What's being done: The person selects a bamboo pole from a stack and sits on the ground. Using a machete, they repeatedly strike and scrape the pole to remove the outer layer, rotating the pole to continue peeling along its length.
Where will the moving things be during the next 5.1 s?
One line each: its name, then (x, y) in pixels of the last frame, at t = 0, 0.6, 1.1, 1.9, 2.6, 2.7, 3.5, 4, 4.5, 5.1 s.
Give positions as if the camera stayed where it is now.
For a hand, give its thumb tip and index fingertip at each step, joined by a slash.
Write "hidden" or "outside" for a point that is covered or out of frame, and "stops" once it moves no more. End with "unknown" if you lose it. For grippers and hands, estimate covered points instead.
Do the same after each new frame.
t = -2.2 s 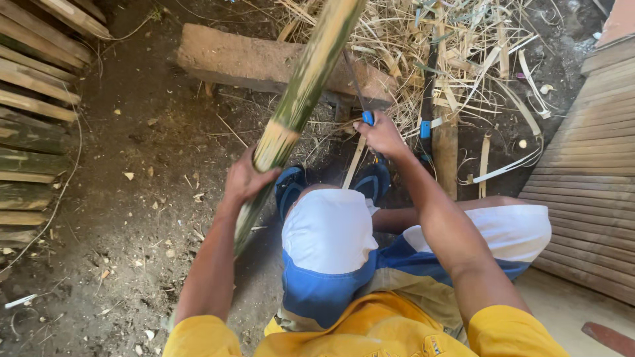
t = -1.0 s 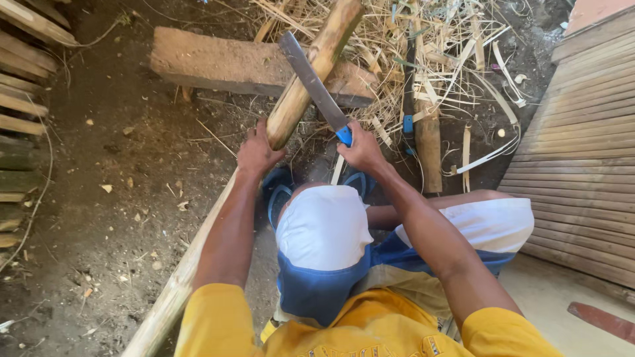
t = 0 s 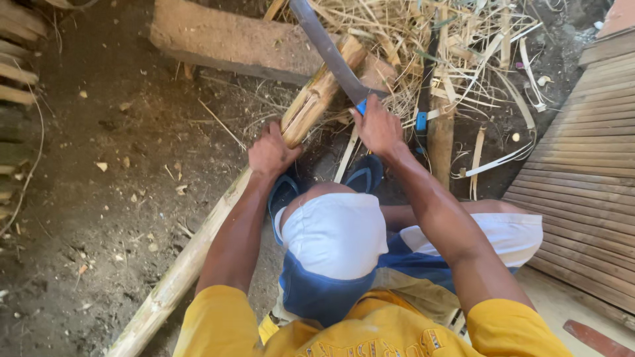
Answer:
partly peeled green bamboo pole: (220, 213) (221, 219) (222, 212) (225, 214) (224, 209) (226, 209) (223, 212) (220, 213) (211, 222) (214, 209)
machete with blue handle: (333, 60) (324, 72) (389, 44) (337, 51) (336, 64) (339, 72) (327, 55) (331, 48) (322, 50) (332, 63)
left hand: (302, 149)/(276, 124) (301, 153)/(273, 129) (308, 147)/(280, 114) (311, 138)/(279, 104) (310, 135)/(279, 107) (309, 135)/(277, 109) (309, 132)/(281, 115) (314, 128)/(291, 109) (306, 122)/(294, 105) (303, 118)/(278, 102)
right hand: (352, 110)/(371, 105) (361, 105)/(371, 96) (397, 79)/(404, 73) (352, 89)/(356, 82) (356, 103)/(365, 95) (365, 122)/(374, 105) (339, 85)/(350, 78) (343, 81)/(353, 74) (334, 79)/(345, 74) (353, 109)/(362, 100)

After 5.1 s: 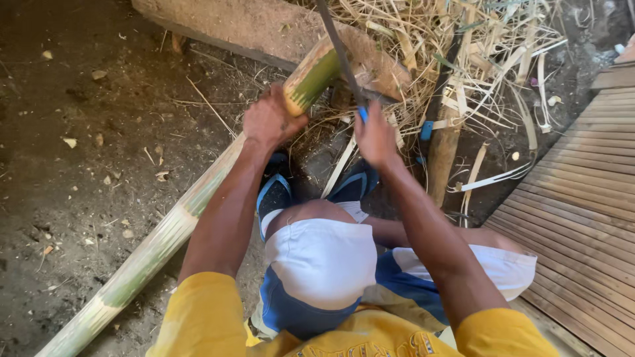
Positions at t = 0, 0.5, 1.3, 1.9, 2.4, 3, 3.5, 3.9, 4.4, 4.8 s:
partly peeled green bamboo pole: (192, 204) (182, 208) (182, 208) (174, 212) (179, 210) (173, 209) (167, 216) (175, 208) (168, 206) (180, 197)
machete with blue handle: (343, 61) (346, 70) (333, 77) (337, 73) (319, 53) (320, 62) (317, 54) (322, 78) (318, 81) (303, 50)
left hand: (302, 117)/(277, 95) (302, 116)/(280, 91) (295, 119)/(269, 93) (299, 120)/(280, 95) (298, 124)/(265, 80) (292, 118)/(265, 86) (295, 122)/(279, 97) (289, 121)/(262, 79) (279, 117)/(261, 84) (287, 123)/(259, 76)
right hand: (357, 115)/(369, 107) (357, 121)/(369, 114) (352, 137)/(366, 127) (349, 129)/(360, 121) (327, 92)/(341, 82) (331, 104)/(342, 96) (325, 94)/(343, 81) (335, 131)/(346, 122) (333, 136)/(344, 128) (308, 84)/(321, 80)

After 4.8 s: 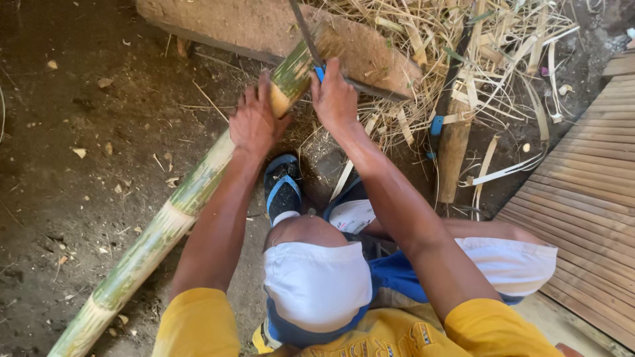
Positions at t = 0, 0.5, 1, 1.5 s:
partly peeled green bamboo pole: (189, 196) (178, 199) (248, 163) (293, 139)
machete with blue handle: (307, 38) (317, 68) (356, 63) (436, 78)
left hand: (294, 116)/(262, 67) (289, 107)/(264, 69) (307, 109)/(289, 82) (365, 80)/(356, 33)
right hand: (314, 73)/(327, 69) (328, 118)/(342, 109) (352, 113)/(366, 103) (412, 138)/(427, 132)

